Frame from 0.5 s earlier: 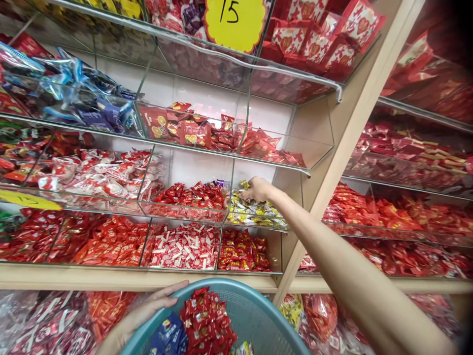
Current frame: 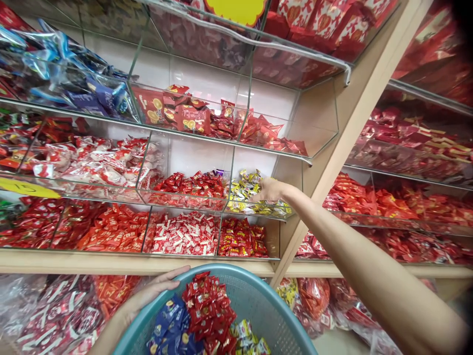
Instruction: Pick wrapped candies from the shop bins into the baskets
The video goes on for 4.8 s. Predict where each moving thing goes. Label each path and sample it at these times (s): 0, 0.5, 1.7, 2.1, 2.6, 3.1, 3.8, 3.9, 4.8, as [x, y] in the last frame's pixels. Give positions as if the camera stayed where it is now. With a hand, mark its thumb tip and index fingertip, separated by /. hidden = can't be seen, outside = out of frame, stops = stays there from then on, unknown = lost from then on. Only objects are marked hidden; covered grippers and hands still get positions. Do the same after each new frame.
teal plastic basket of candies: [214, 318] [214, 346] [214, 352] stops
handful of yellow-and-white wrapped candies: [256, 194] hidden [248, 327] [244, 330] [249, 330] [249, 330] [246, 328] [246, 328] [246, 332]

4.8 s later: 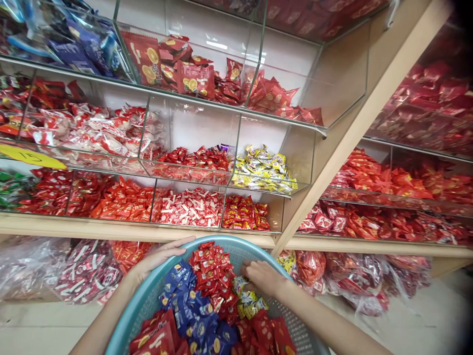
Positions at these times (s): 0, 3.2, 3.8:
teal plastic basket of candies: [217, 304] [218, 271] [218, 270]
small bunch of yellow-and-white wrapped candies: hidden [242, 164] [249, 149]
right hand: [247, 291]/[246, 278] [242, 172]/[240, 167] [248, 152]/[245, 155]

